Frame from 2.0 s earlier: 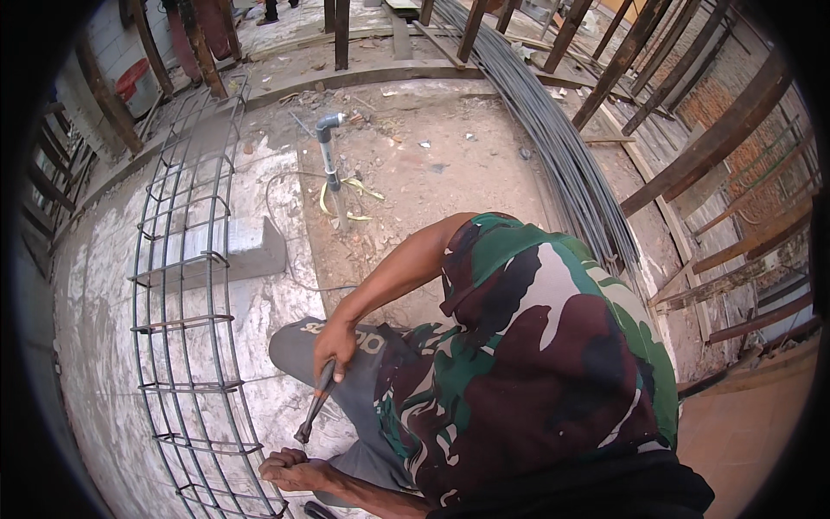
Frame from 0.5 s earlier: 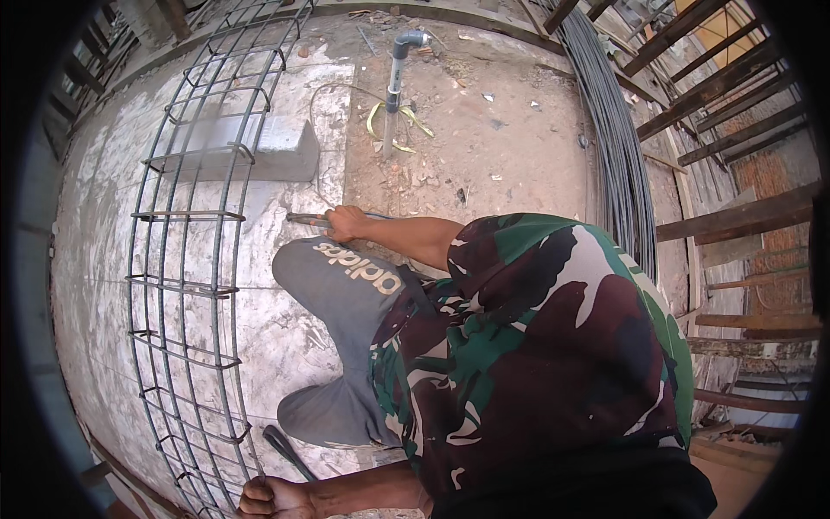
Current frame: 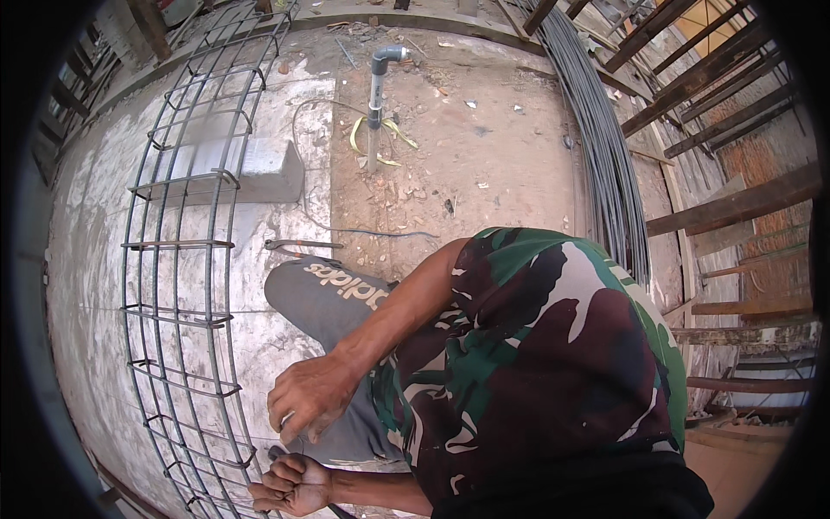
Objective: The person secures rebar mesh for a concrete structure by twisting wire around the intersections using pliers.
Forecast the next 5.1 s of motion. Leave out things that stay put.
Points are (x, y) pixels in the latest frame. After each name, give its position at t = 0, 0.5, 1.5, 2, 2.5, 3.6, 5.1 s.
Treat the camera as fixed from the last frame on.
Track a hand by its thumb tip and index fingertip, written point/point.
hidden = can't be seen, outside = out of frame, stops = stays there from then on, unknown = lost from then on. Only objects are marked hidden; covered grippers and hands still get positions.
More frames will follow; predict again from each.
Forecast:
thin piece of tie wire: hidden hidden hidden (193, 384) (270, 43) (204, 250) (212, 242)
left hand: (256, 509)/(284, 497) (268, 503)/(291, 489) (225, 506)/(242, 489) (237, 486)/(254, 481) (257, 347)/(264, 336) (192, 245)/(204, 260) (199, 238)/(209, 253)
right hand: (319, 445)/(297, 437) (326, 453)/(323, 425) (291, 409)/(237, 388) (229, 419)/(245, 432) (274, 89)/(291, 119) (202, 253)/(209, 246) (231, 236)/(219, 236)

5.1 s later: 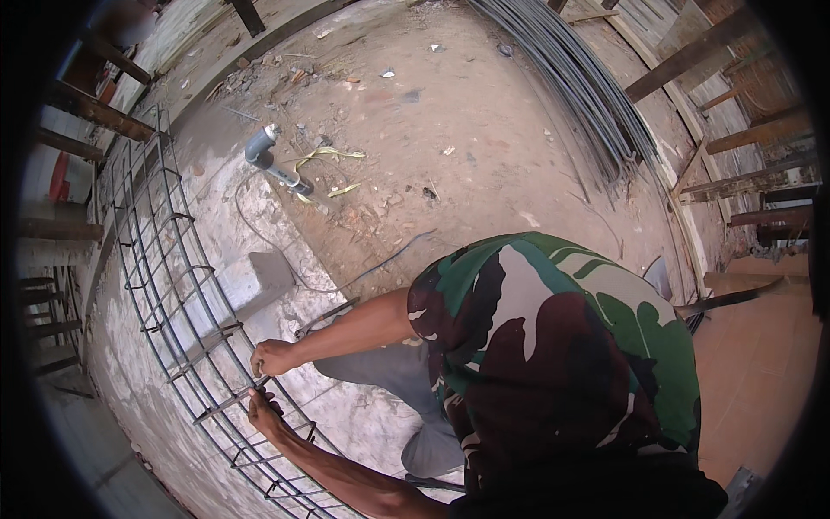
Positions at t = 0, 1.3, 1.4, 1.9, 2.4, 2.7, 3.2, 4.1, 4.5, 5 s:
left hand: (248, 388)/(263, 390) (242, 407)/(247, 398) (254, 411)/(258, 404) (274, 395)/(267, 384) (270, 380)/(270, 375) (263, 374)/(266, 374) (256, 398)/(267, 401) (253, 398)/(252, 399) (262, 401)/(262, 395) (256, 390)/(260, 392)
right hand: (269, 370)/(260, 376) (269, 392)/(270, 385) (270, 394)/(275, 388) (271, 382)/(273, 371) (270, 387)/(271, 376) (271, 378)/(272, 369) (276, 388)/(274, 380) (273, 384)/(272, 380) (268, 389)/(267, 383) (262, 385)/(264, 377)

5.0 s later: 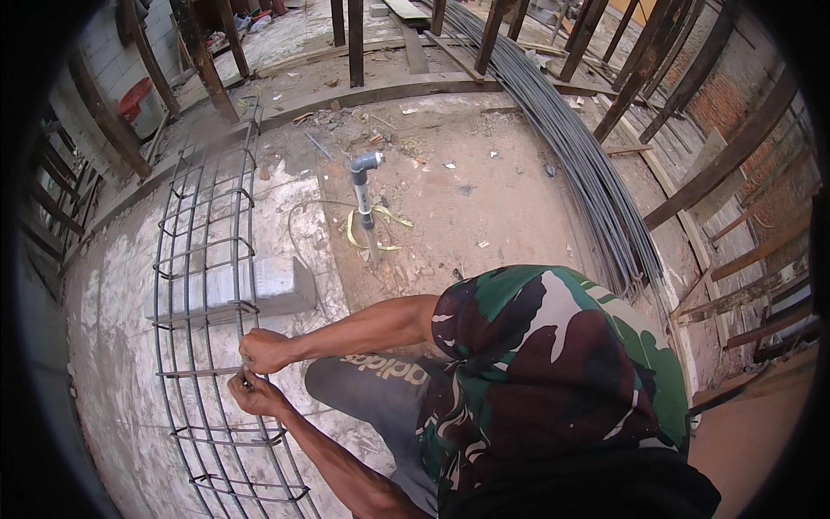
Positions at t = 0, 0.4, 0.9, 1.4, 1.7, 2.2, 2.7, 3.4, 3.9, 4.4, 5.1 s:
metal tying pliers: (328, 349) (328, 349) (328, 349) (328, 349) (328, 349) (328, 349) (322, 352) (325, 337) (258, 325) (235, 347) (235, 358)
left hand: (245, 367)/(247, 372) (256, 368)/(249, 368) (251, 368)/(238, 376) (249, 367)/(247, 368) (248, 363)/(248, 362) (249, 379)/(244, 376) (249, 375)/(245, 370) (245, 392)/(244, 380) (259, 385)/(250, 372) stops
right hand: (254, 366)/(258, 360) (263, 371)/(256, 363) (245, 366)/(238, 361) (259, 348)/(251, 343) (277, 371)/(273, 370) (311, 350)/(309, 348) (332, 357)/(331, 345) (336, 348)/(323, 342) (272, 312)/(252, 292) (231, 310)/(212, 322) (231, 332)/(217, 340)

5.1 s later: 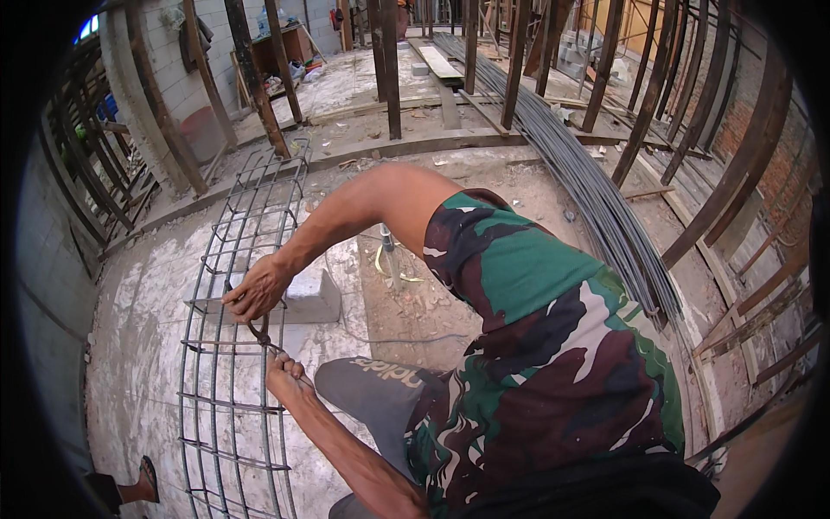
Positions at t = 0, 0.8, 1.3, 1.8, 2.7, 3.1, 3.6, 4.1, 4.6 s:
metal tying pliers: (255, 324) (293, 328) (304, 324) (301, 311) (309, 321) (303, 311) (313, 317) (326, 334) (405, 380)
left hand: (273, 354)/(273, 345) (315, 341)/(306, 335) (305, 329)/(296, 319) (306, 321)/(303, 318) (304, 326)/(301, 318) (305, 322)/(302, 317) (314, 320)/(305, 318) (335, 341)/(320, 335) (366, 394)/(365, 403)
right hand: (258, 304)/(244, 309) (318, 324)/(315, 318) (314, 334)/(324, 339) (326, 314)/(323, 298) (322, 330)/(332, 331) (329, 323)/(321, 296) (335, 313)/(337, 301) (341, 348)/(359, 334) (390, 388)/(407, 385)

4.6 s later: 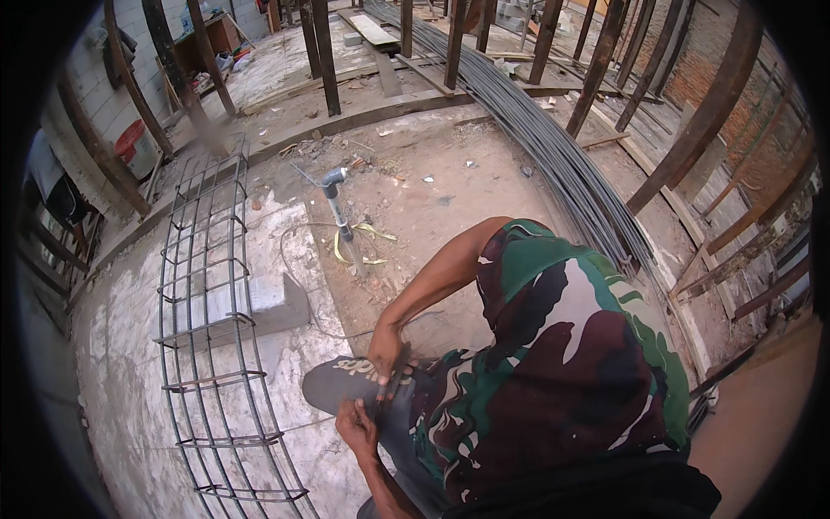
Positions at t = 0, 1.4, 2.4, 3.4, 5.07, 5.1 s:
metal tying pliers: (394, 378) (273, 361) (310, 350) stops
left hand: (358, 400)/(360, 409) (388, 444)/(396, 459) (401, 439)/(407, 455) (386, 432)/(385, 439) (501, 484)/(468, 487) (534, 484)/(498, 488)
right hand: (381, 389)/(396, 379) (305, 382)/(298, 373) (379, 428)/(372, 422) (400, 421)/(388, 423) (571, 420)/(547, 413) (574, 422)/(549, 415)

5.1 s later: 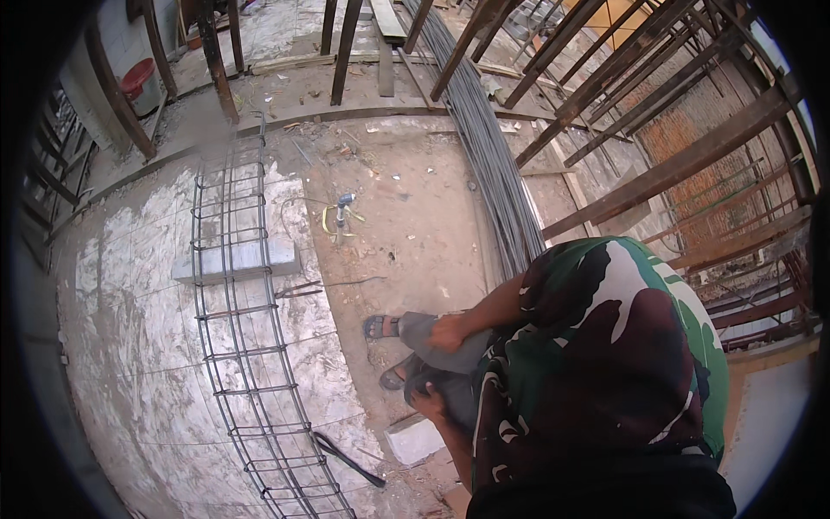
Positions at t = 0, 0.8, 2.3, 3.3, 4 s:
left hand: (425, 380)/(407, 383) (351, 393)/(345, 394) (139, 305)/(144, 317) (211, 335)/(215, 344) (207, 324)/(210, 336)
right hand: (444, 347)/(434, 342) (381, 280)/(376, 274) (248, 247)/(246, 251) (335, 321)/(327, 316) (331, 318)/(323, 312)

